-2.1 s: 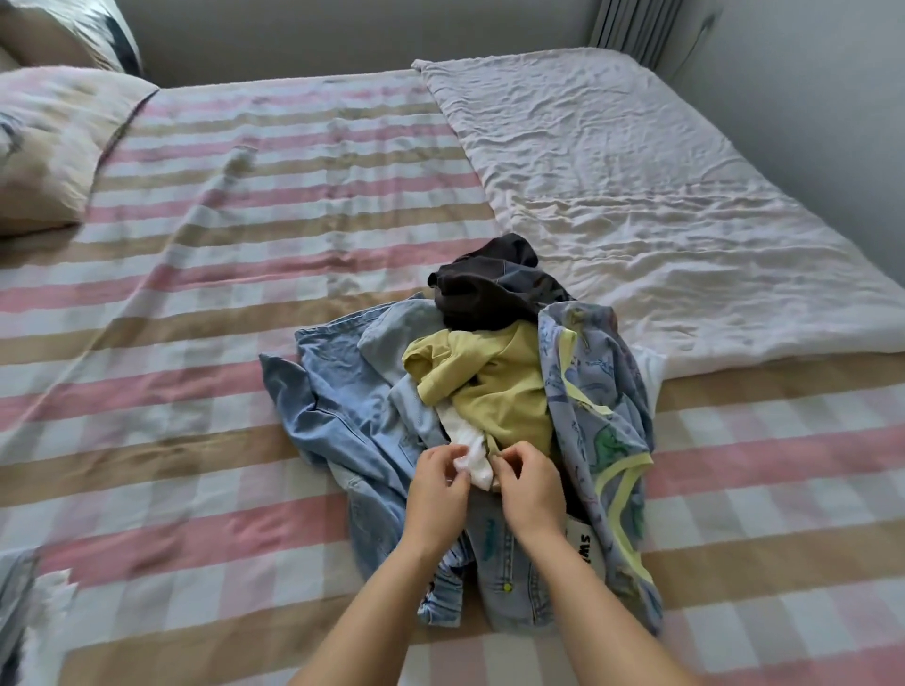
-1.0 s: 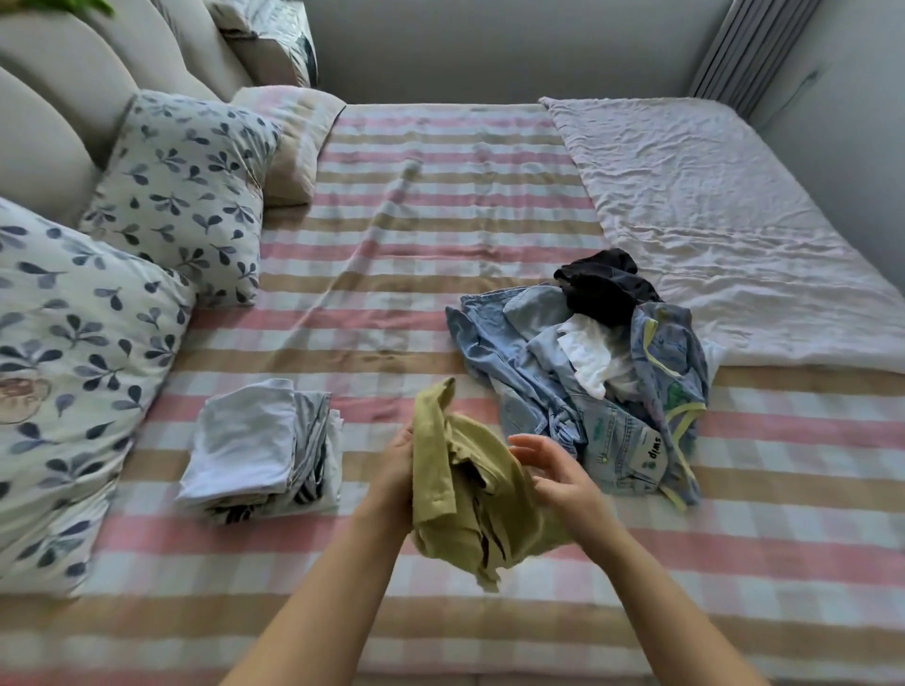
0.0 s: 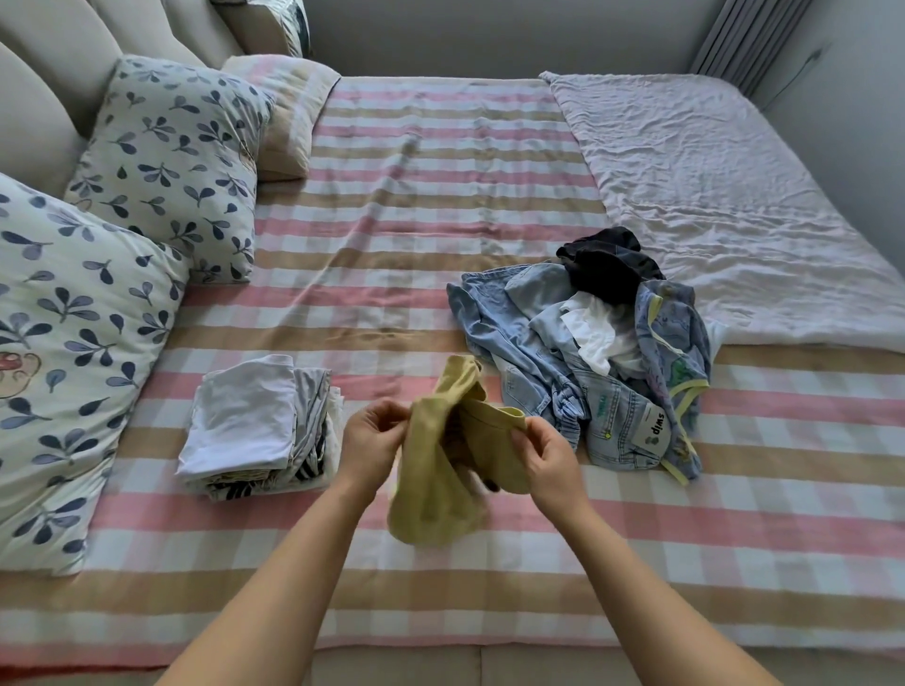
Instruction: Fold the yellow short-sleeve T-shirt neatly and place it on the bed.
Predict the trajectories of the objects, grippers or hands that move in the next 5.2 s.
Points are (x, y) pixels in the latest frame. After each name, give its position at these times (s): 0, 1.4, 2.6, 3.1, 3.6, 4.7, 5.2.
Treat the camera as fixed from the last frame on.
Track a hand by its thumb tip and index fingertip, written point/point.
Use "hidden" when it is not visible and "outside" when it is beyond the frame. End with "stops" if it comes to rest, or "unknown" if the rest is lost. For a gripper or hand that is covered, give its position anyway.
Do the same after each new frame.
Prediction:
yellow short-sleeve T-shirt: (450, 453) (495, 437) (417, 426) (428, 498) (444, 582) (431, 493) (430, 487)
left hand: (412, 423)/(415, 424) (424, 423)/(436, 418) (315, 332)/(337, 306) (269, 497)/(259, 519) (289, 470)/(275, 493) (352, 399)/(346, 397) (369, 523)/(370, 506)
right hand: (509, 430)/(502, 438) (531, 345)/(524, 360) (521, 429)/(523, 429) (566, 444)/(565, 441) (534, 447)/(525, 426) (480, 390)/(491, 380) (509, 532)/(504, 516)

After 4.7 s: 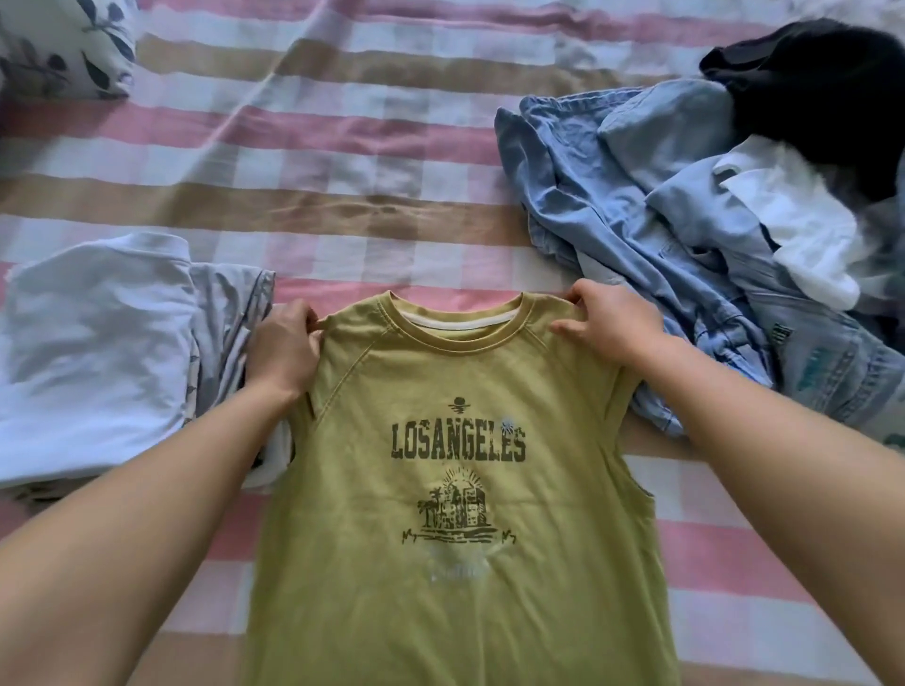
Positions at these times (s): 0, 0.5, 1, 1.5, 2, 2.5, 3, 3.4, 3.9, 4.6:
yellow short-sleeve T-shirt: (457, 495) (459, 504) (459, 496) (475, 555) (480, 589) (488, 478) (483, 459) (484, 461) (487, 556) (490, 567)
left hand: (316, 327)/(307, 321) (343, 572)/(346, 539) (264, 677)/(245, 677) outside outside (258, 425)/(276, 433) (294, 411)/(280, 404) (277, 540)/(284, 563) (271, 632)/(261, 651) (673, 540)/(647, 517)
right hand: (550, 320)/(568, 303) (604, 595)/(596, 563) outside outside outside (722, 426)/(715, 424) (682, 416)/(694, 406) (665, 543)/(666, 551) (683, 674)/(688, 668) (666, 685)/(682, 669)

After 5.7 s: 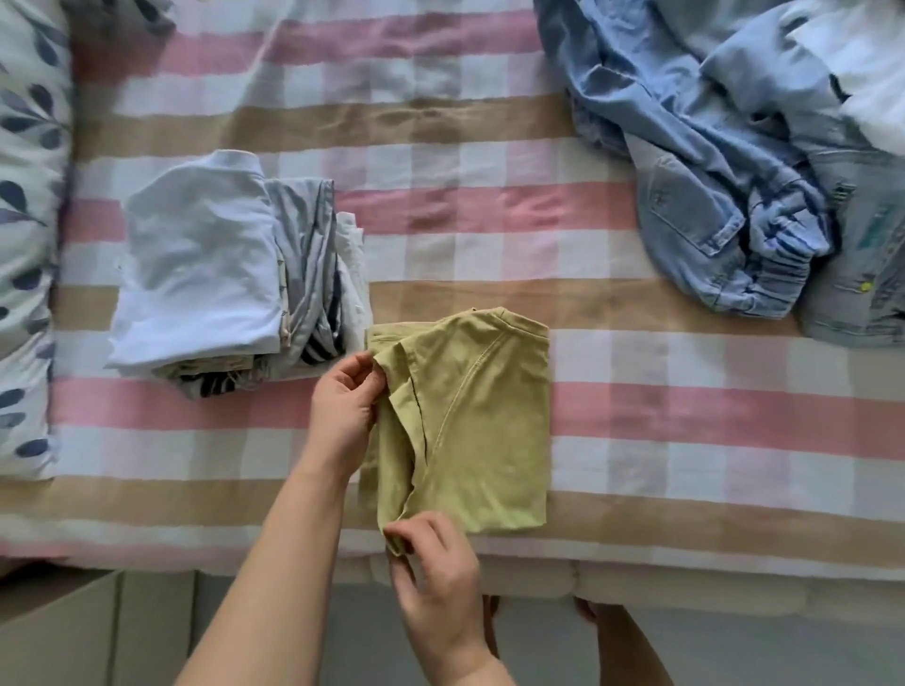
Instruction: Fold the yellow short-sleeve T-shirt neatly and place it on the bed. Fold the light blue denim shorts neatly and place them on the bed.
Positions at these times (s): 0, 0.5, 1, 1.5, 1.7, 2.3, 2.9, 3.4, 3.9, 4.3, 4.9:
yellow short-sleeve T-shirt: (464, 424) (457, 419) (456, 419) (215, 249) (226, 266) (237, 267) (193, 255) stops
light blue denim shorts: (693, 156) (693, 156) (693, 156) (693, 156) (693, 156) (693, 156) (693, 156) (665, 147) (718, 95) (694, 115) outside
left hand: (390, 363)/(392, 351) (368, 395)/(356, 393) (395, 407)/(386, 411) (70, 220)/(43, 196) (116, 233)/(117, 228) (141, 320)/(105, 314) (618, 289)/(637, 281) (817, 260)/(771, 229) (814, 171)/(792, 173) outside/(863, 38) unknown
right hand: (403, 553)/(391, 528) (504, 435)/(527, 408) (500, 402)/(495, 416) (235, 206)/(245, 221) (231, 210)/(232, 214) (279, 293)/(294, 310) (746, 303)/(739, 299) (867, 261)/(842, 241) (827, 257)/(861, 167) (837, 177)/(850, 85) unknown

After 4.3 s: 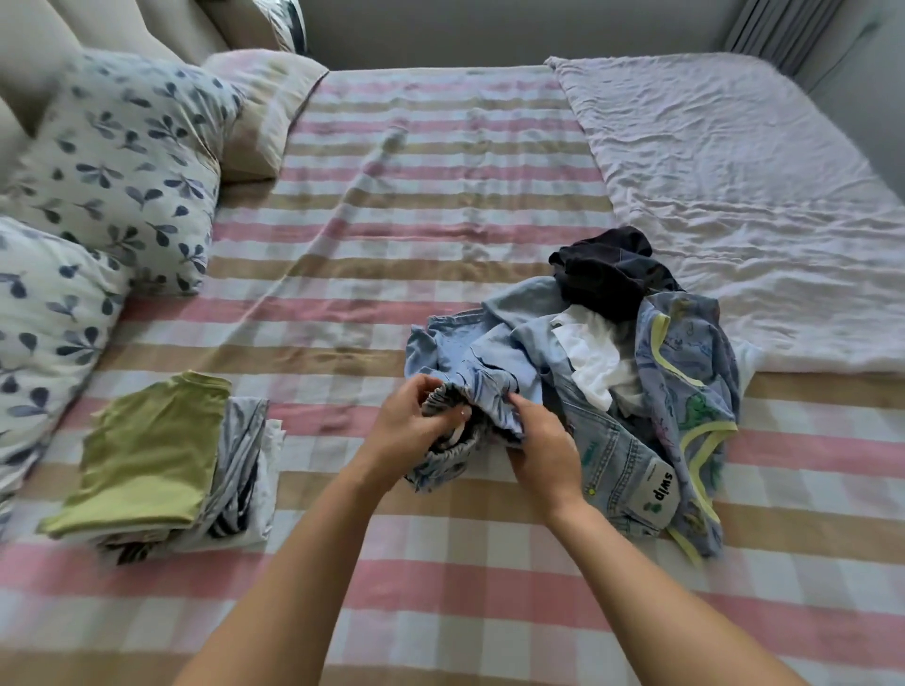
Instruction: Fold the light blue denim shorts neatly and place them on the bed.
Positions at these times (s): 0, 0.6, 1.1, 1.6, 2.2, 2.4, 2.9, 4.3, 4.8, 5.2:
light blue denim shorts: (464, 389) (437, 424) (489, 455) (462, 414) (476, 480) (476, 487) (402, 528) (396, 433) (406, 472) (410, 474)
left hand: (467, 413)/(454, 396) (186, 316)/(219, 188) (62, 250)/outside (128, 110)/(52, 32) (284, 285)/(352, 235) (271, 312)/(393, 267) (264, 399)/(296, 344) (382, 521)/(380, 494) (354, 674)/(387, 622) (393, 590)/(354, 584)
right hand: (513, 436)/(510, 392) (596, 140)/(602, 177) unknown

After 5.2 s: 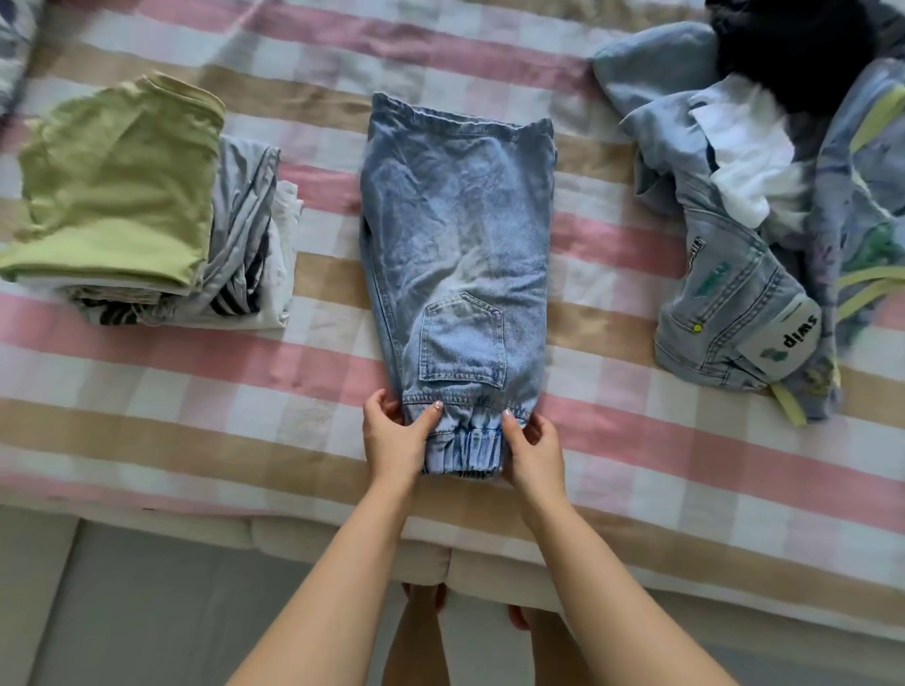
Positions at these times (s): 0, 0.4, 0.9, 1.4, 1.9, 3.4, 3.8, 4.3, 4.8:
light blue denim shorts: (460, 283) (471, 335) (472, 345) (474, 328) (477, 328) (470, 328) (470, 317) (468, 327) (467, 346)
left hand: (438, 401)/(389, 389) (443, 477)/(420, 456) (389, 308)/(376, 296) (388, 236)/(378, 234) (392, 199)/(399, 205) (391, 188)/(389, 171) (381, 191)/(385, 196) (375, 190)/(364, 186) (456, 327)/(466, 283)
right hand: (500, 411)/(515, 413) (511, 483)/(513, 476) (556, 312)/(555, 313) (564, 247)/(573, 244) (569, 221)/(566, 240) (561, 195)/(568, 196) (556, 208)/(562, 202) (559, 206)/(573, 201) (517, 327)/(529, 281)

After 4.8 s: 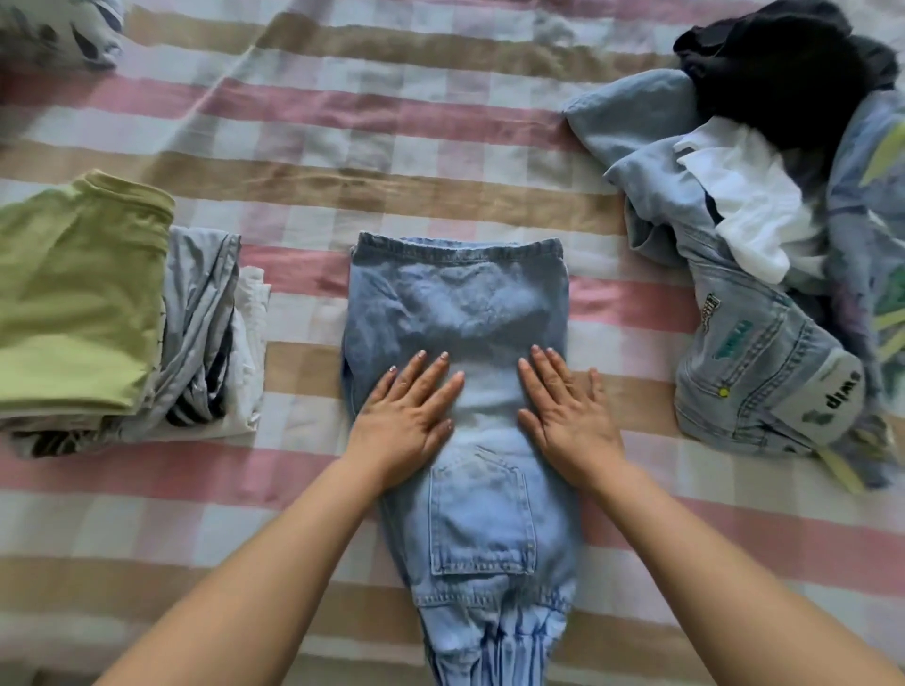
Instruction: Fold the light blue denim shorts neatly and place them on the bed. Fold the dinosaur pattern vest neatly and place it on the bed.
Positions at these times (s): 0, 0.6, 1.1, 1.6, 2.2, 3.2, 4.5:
light blue denim shorts: (464, 438) (467, 430) (468, 438) (463, 338) (458, 336) (353, 336) (353, 336)
dinosaur pattern vest with yellow trim: (870, 269) (870, 269) (870, 269) (870, 269) (870, 269) (870, 269) (820, 270)
left hand: (450, 411)/(456, 361) (404, 602)/(443, 561) (417, 599)/(438, 563) (416, 304)/(407, 333) (399, 336)/(334, 331) (398, 345)/(379, 320) (826, 423)/(814, 382)
right hand: (519, 403)/(526, 351) (558, 643)/(529, 597) (563, 573)/(539, 549) (562, 319)/(556, 331) (532, 328)/(560, 328) (520, 341)/(529, 318) (859, 418)/(861, 415)

